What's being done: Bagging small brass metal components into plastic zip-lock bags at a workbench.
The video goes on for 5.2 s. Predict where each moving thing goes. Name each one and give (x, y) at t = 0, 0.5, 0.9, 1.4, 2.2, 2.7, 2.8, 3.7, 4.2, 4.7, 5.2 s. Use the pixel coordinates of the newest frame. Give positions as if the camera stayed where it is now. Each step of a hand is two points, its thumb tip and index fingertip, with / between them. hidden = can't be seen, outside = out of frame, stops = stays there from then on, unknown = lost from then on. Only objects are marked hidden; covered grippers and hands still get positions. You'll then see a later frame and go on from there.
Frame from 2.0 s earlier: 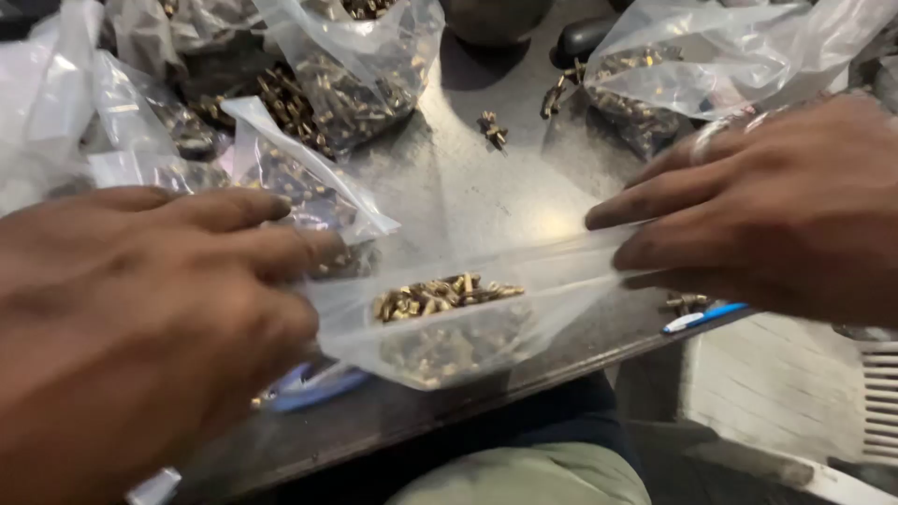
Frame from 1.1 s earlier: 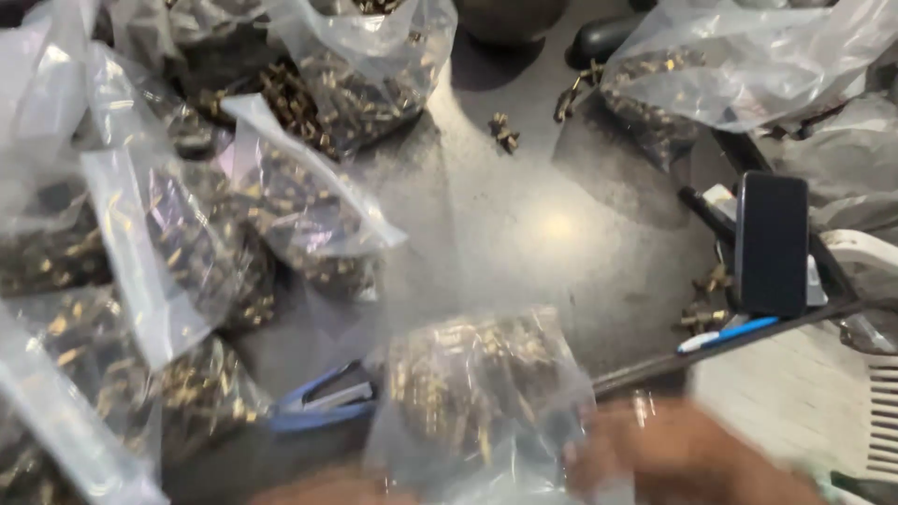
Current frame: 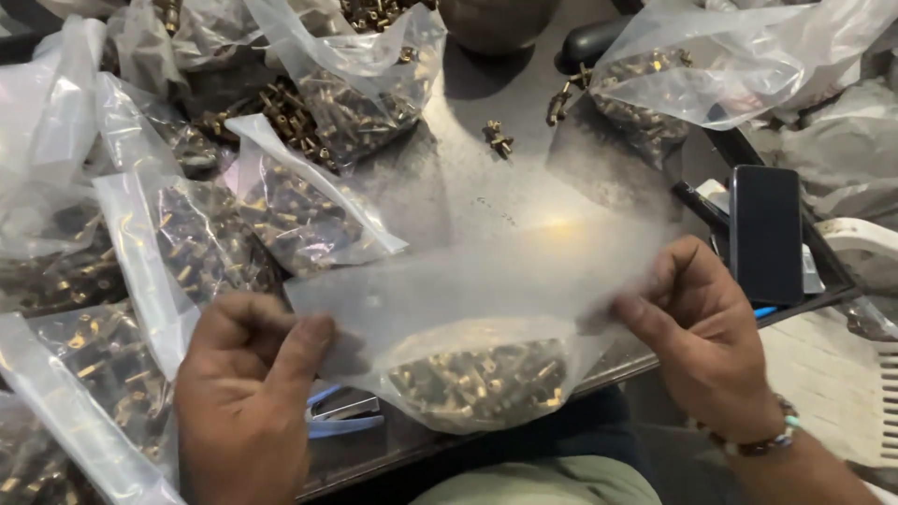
clear plastic bag of brass parts: (477, 351) (482, 345) (486, 351) (493, 344) (501, 363) (501, 362) (502, 366) (511, 365) (473, 362) (463, 368) (462, 368)
small blue stapler: (341, 412) (341, 412) (341, 412) (341, 412) (341, 412) (341, 412) (341, 412) hidden hidden (355, 411) (371, 467)
left hand: (318, 333)/(305, 323) (362, 340)/(380, 302) (364, 371)/(361, 320) (431, 376)/(431, 285) (454, 373)/(455, 322) (455, 363)/(456, 344) (446, 372)/(447, 357) (465, 418)/(467, 377) (450, 408)/(441, 392) (367, 436)/(359, 370) (395, 492)/(369, 382)
right hand: (629, 320)/(630, 284) (616, 315)/(586, 283) (620, 336)/(596, 272) (612, 331)/(595, 293) (624, 340)/(623, 310) (540, 344)/(560, 333) (550, 348)/(566, 336) (550, 348)/(559, 337) (495, 397)/(491, 376) (503, 393)/(491, 376) (484, 411)/(482, 396)

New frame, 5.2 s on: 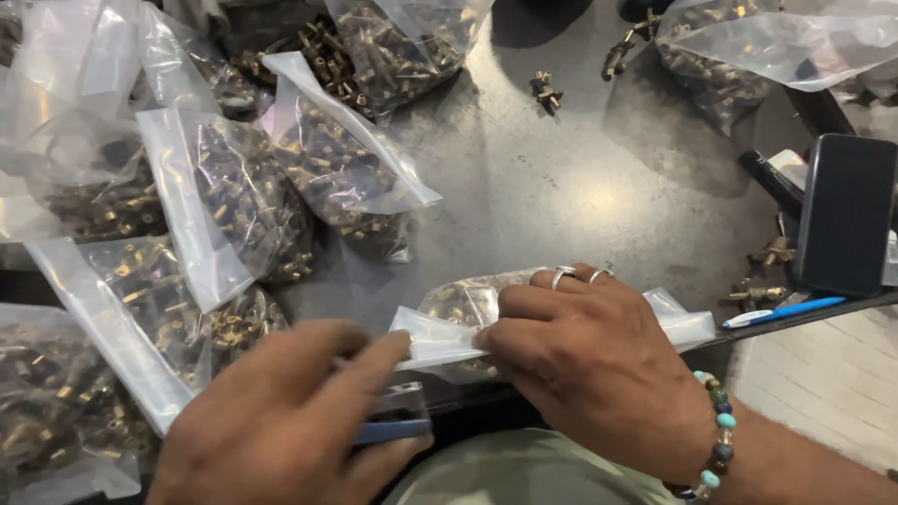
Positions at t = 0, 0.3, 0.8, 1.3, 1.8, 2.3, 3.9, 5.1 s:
clear plastic bag of brass parts: (484, 325) (485, 322) (519, 324) (544, 320) (551, 317) (553, 316) (502, 341) (237, 344)
small blue stapler: (386, 418) (423, 396) (453, 386) (475, 378) (498, 370) (521, 362) (303, 381) hidden
left hand: (408, 443)/(386, 332) (426, 413)/(422, 332) (455, 403)/(454, 328) (500, 354)/(497, 345) (504, 363)/(498, 342) (509, 375)/(506, 328) (343, 372)/(288, 322) (283, 466)/(267, 397)
right hand: (504, 371)/(504, 355) (496, 374)/(492, 356) (585, 354)/(585, 332) (588, 359)/(593, 325) (624, 341)/(593, 301) (597, 331)/(587, 309) (527, 405)/(539, 272) (359, 145)/(362, 22)

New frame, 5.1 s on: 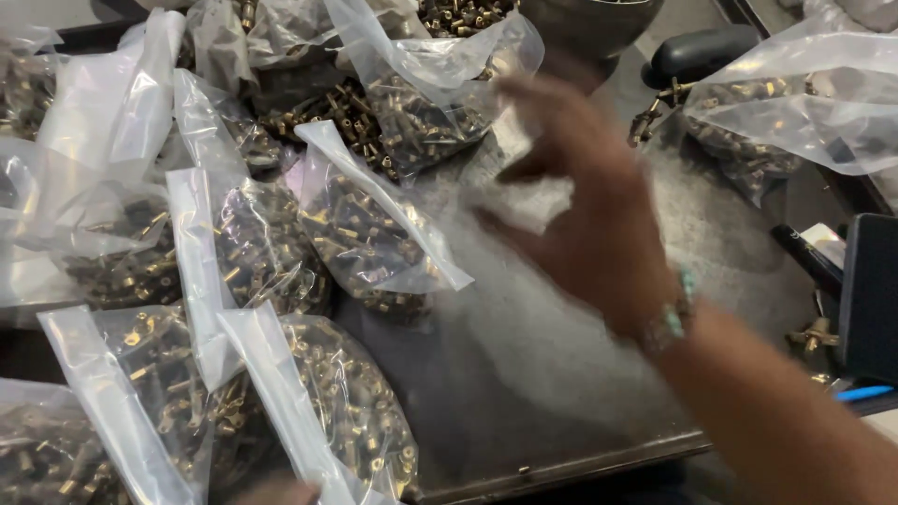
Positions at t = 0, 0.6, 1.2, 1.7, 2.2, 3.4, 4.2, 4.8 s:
clear plastic bag of brass parts: (428, 98) (495, 167) (589, 323) (592, 323) (604, 353) (631, 387) (622, 409) (629, 411)
small blue stapler: hidden (490, 402) (509, 371) stops
left hand: outside/(355, 456) (486, 430)/(488, 359) (591, 500)/(666, 446) outside/(688, 478) (588, 498)/(572, 478) (566, 349)/(525, 330) (509, 413)/(519, 388) (509, 394)/(516, 376)
right hand: (464, 223)/(483, 124) (569, 230)/(609, 224) (668, 501)/(639, 467) (669, 485)/(683, 433) (817, 408)/(828, 407) outside outside/(890, 411) (896, 401)/(856, 399)

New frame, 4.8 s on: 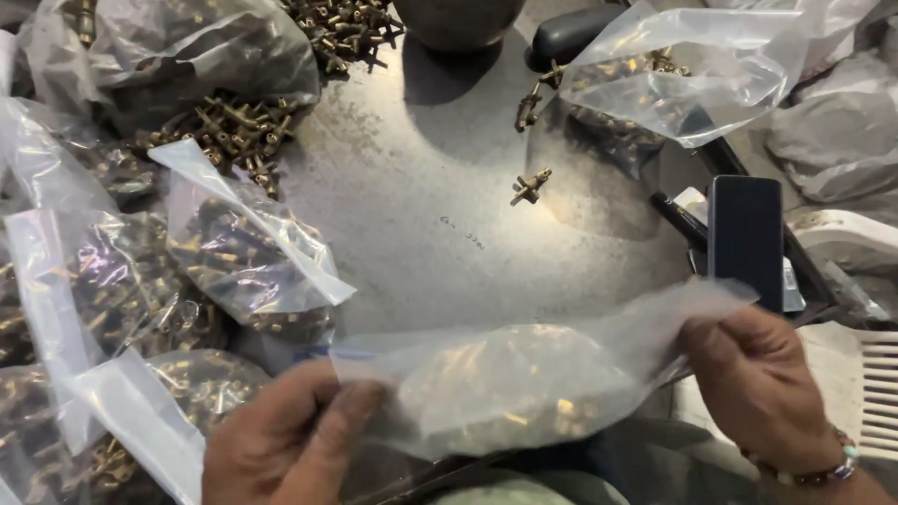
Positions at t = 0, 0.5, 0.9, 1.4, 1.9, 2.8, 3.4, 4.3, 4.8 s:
clear plastic bag of brass parts: (512, 386) (513, 355) (505, 356) (510, 353) (514, 364) (493, 364) (500, 369) (500, 366) (470, 371)
small blue stapler: (330, 352) (330, 352) (330, 352) (330, 352) (330, 352) (330, 352) (330, 352) (330, 352) (344, 391)
left hand: (361, 400)/(373, 380) (365, 340)/(361, 328) (360, 409)/(381, 387) (417, 415)/(411, 342) (388, 419)/(376, 394) (421, 422)/(439, 389) (397, 402)/(408, 382) (431, 437)/(426, 418) (344, 427)/(363, 390)
right hand: (707, 335)/(681, 339) (691, 294)/(689, 288) (642, 375)/(612, 337) (641, 344)/(614, 300) (658, 349)/(660, 337) (580, 387)/(552, 357) (574, 332)/(572, 324) (555, 331)/(550, 321) (492, 406)/(479, 389)

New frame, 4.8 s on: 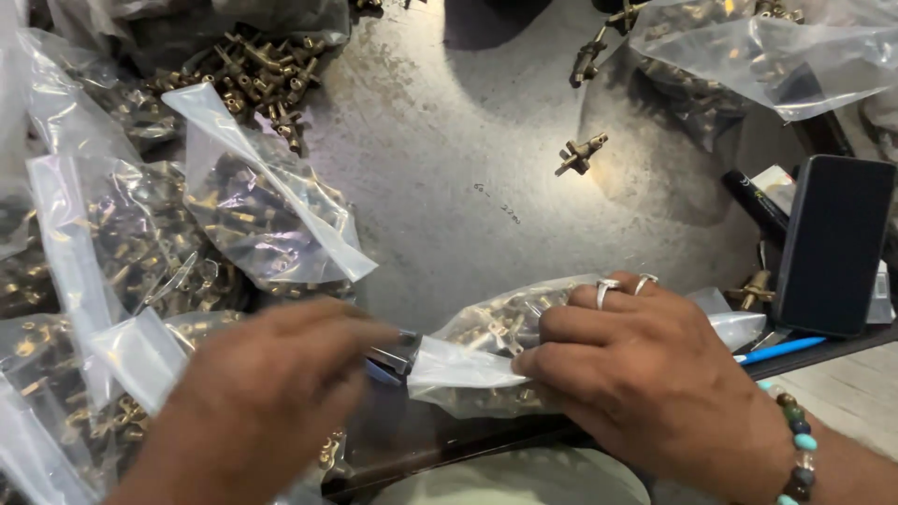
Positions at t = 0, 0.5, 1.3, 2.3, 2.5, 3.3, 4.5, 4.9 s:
clear plastic bag of brass parts: (519, 351) (522, 350) (532, 344) (596, 356) (593, 354) (574, 357) (559, 350) (531, 353)
small blue stapler: (386, 358) (390, 344) hidden hidden hidden (494, 404) (632, 401) (657, 381)
left hand: (374, 385)/(397, 350) (380, 365)/(380, 331) (439, 401)/(447, 387) (539, 388)/(551, 372) (534, 391)/(548, 365) (517, 449)/(496, 339) (632, 410)/(644, 353) (654, 393)/(654, 369)
right hand: (539, 393)/(527, 373) (532, 394)/(527, 373) (557, 395)/(551, 359) (657, 380)/(666, 346) (664, 368)/(667, 325) (651, 364)/(648, 320) (687, 359)/(688, 330) (679, 391)/(702, 323)

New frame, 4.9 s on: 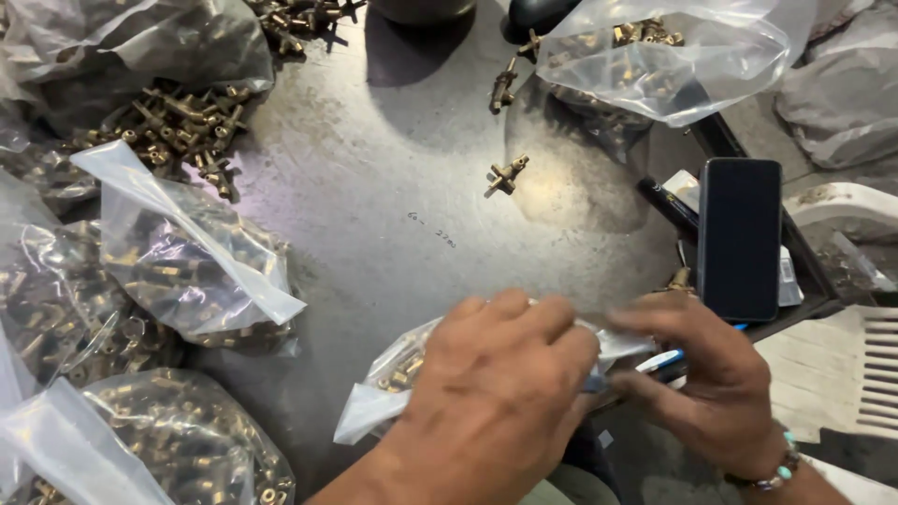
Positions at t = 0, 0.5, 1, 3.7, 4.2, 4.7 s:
clear plastic bag of brass parts: (463, 372) (500, 364) (512, 363) hidden hidden hidden
clear plastic bag of brass parts: hidden hidden hidden hidden (408, 314) (425, 260)
small blue stapler: (592, 379) (285, 504) stops
left hand: (576, 393)/(570, 370) (474, 385)/(426, 260) (427, 430)/(422, 318) unknown
right hand: (615, 385)/(623, 315) (557, 430)/(548, 277) (529, 403)/(522, 327) (384, 319)/(379, 287) outside (537, 243)/(564, 199)

